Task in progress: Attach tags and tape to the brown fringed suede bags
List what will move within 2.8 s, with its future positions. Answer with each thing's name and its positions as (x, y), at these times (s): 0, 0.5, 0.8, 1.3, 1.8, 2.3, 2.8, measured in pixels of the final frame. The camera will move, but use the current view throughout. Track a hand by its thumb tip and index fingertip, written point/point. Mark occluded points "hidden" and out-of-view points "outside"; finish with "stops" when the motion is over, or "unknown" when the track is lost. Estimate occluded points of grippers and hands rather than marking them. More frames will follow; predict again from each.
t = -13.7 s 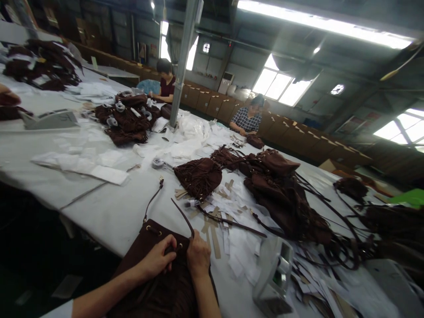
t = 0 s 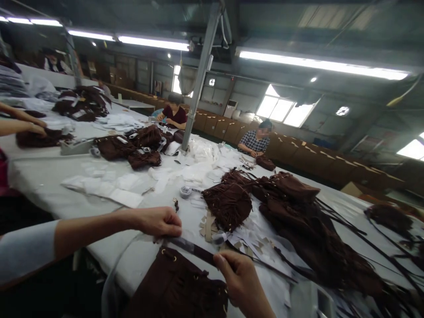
brown fringed suede bag with strap: (180, 290) (185, 279) (187, 277) (191, 279) (188, 292) (184, 292) (186, 300)
translucent plastic strap sleeve: (129, 245) (147, 234) (162, 249) (174, 246) (174, 255) (177, 250) (180, 259)
left hand: (186, 236)/(169, 240) (194, 227)/(184, 229) (214, 245)/(204, 246) (205, 241)/(191, 244) (214, 255)/(206, 254) (215, 253)/(209, 253) (223, 281)/(214, 272)
right hand: (214, 253)/(218, 274) (222, 260)/(219, 274) (213, 248)/(212, 264) (213, 248)/(209, 264) (213, 273)/(212, 265) (219, 289)/(218, 269) (224, 299)/(227, 279)

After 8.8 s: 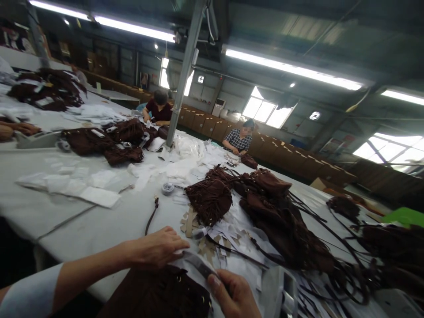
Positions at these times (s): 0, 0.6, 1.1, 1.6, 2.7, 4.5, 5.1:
brown fringed suede bag with strap: (158, 296) (163, 306) (162, 291) (169, 280) (159, 284) (145, 301) (146, 304)
translucent plastic strap sleeve: (196, 263) (201, 257) (187, 236) (186, 231) (183, 247) (179, 254) (184, 246)
left hand: (180, 257)/(187, 254) (202, 266)/(202, 260) (193, 198)/(193, 200) (182, 205)/(183, 208) (191, 252)/(195, 251) (184, 255)/(183, 249) (192, 248)/(189, 248)
right hand: (211, 274)/(220, 296) (211, 263)/(212, 284) (191, 252)/(188, 254) (188, 240)/(194, 235) (189, 252)/(184, 243) (178, 263)/(178, 258) (181, 257)/(180, 253)

